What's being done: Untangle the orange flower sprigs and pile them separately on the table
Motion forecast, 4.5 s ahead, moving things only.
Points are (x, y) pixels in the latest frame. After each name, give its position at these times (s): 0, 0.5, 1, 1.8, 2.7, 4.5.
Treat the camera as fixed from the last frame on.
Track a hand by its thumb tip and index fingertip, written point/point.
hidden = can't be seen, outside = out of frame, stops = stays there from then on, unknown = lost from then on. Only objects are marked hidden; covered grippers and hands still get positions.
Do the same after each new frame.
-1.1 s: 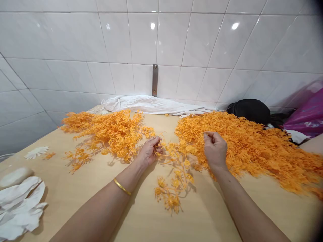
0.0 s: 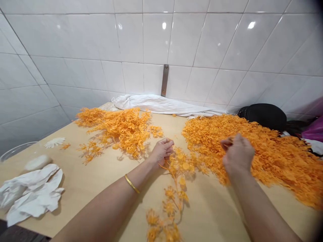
orange flower sprig: (176, 188) (172, 183) (180, 182) (180, 181) (162, 173) (172, 174)
left hand: (179, 141)/(172, 145) (168, 137)/(168, 141) (168, 136)/(169, 141) (172, 142)/(171, 142) (161, 134)/(163, 136) (163, 139)/(162, 140)
right hand: (233, 135)/(228, 141) (200, 147)/(197, 147) (189, 155)/(188, 150) (187, 155)/(190, 147) unknown

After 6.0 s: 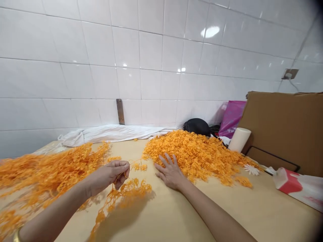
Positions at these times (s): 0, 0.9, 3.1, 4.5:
orange flower sprig: (124, 195) (98, 207) (109, 237) (139, 231)
left hand: (132, 163)/(126, 176) (119, 157)/(113, 167) (74, 232)/outside (135, 178)/(135, 188)
right hand: (157, 173)/(154, 165) (138, 172)/(137, 162) (151, 220)/(145, 212) (139, 179)/(139, 179)

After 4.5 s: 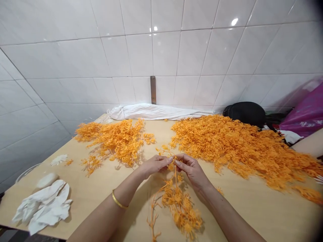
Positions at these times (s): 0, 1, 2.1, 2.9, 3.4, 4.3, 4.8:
orange flower sprig: (177, 200) (182, 190) (176, 191) (178, 191) (184, 195) (171, 195) (181, 199)
left hand: (171, 159)/(170, 166) (174, 154)/(174, 154) (169, 154)/(168, 157) (161, 146)/(172, 151) (178, 163)/(177, 157) (173, 161)/(170, 163) (172, 152)/(181, 163)
right hand: (176, 161)/(174, 160) (177, 159)/(178, 156) (173, 163)/(177, 169) (174, 169)/(169, 159) (182, 156)/(180, 156) (194, 153)/(197, 162) (179, 159)/(178, 157)

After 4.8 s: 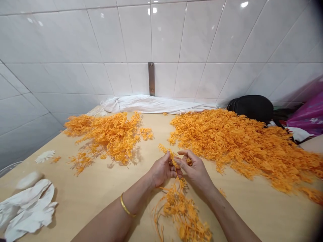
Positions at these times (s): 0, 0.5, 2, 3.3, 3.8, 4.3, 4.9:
orange flower sprig: (179, 205) (178, 208) (179, 209) (163, 216) (166, 210) (166, 210) (170, 207)
left hand: (171, 150)/(181, 162) (177, 157)/(177, 162) (174, 154)/(173, 156) (172, 158)/(169, 159) (176, 154)/(171, 161) (174, 154)/(173, 158) (178, 154)/(178, 164)
right hand: (178, 159)/(177, 156) (178, 160)/(175, 159) (181, 154)/(184, 164) (178, 158)/(172, 152) (174, 154)/(177, 162) unknown

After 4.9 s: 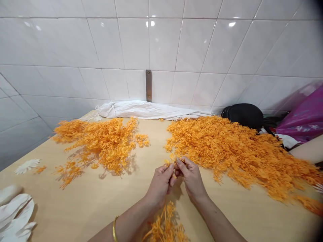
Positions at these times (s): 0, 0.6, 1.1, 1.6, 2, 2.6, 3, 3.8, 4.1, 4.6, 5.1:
orange flower sprig: (167, 223) (167, 230) (168, 234) (169, 241) (167, 220) (171, 195) (177, 197) (169, 185) (164, 188) (165, 182) (168, 186)
left hand: (176, 162)/(175, 173) (177, 167)/(178, 176) (179, 171)/(177, 183) (178, 167)/(177, 176) (160, 153)/(162, 154) (159, 149)/(167, 156) (180, 177)/(178, 177) (168, 164)/(169, 166) (163, 166)/(164, 169) (157, 157)/(163, 160) (157, 154)/(169, 158)
right hand: (178, 159)/(179, 167) (180, 160)/(176, 158) (198, 150)/(194, 155) (206, 147)/(205, 152) (190, 157)/(186, 154) (171, 168)/(173, 173) (177, 163)/(178, 168) (253, 212)/(249, 209) (212, 186)/(210, 184) (168, 166)/(164, 168) (164, 171)/(163, 167)

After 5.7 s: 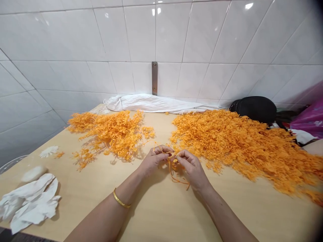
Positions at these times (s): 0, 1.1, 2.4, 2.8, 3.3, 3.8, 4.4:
orange flower sprig: (176, 167) (163, 156) (180, 172) (181, 172) (185, 170) (181, 169) (180, 162)
left hand: (171, 155)/(173, 153) (158, 145)/(157, 145) (182, 160)/(180, 160) (184, 161)/(180, 166) (183, 156)/(178, 161) (176, 151)/(172, 156) (176, 152)/(173, 157)
right hand: (177, 157)/(176, 161) (167, 171)/(168, 177) (182, 150)/(184, 158) (185, 148)/(185, 157) (201, 148)/(201, 144) (206, 145)/(201, 143) (190, 152)/(187, 151)

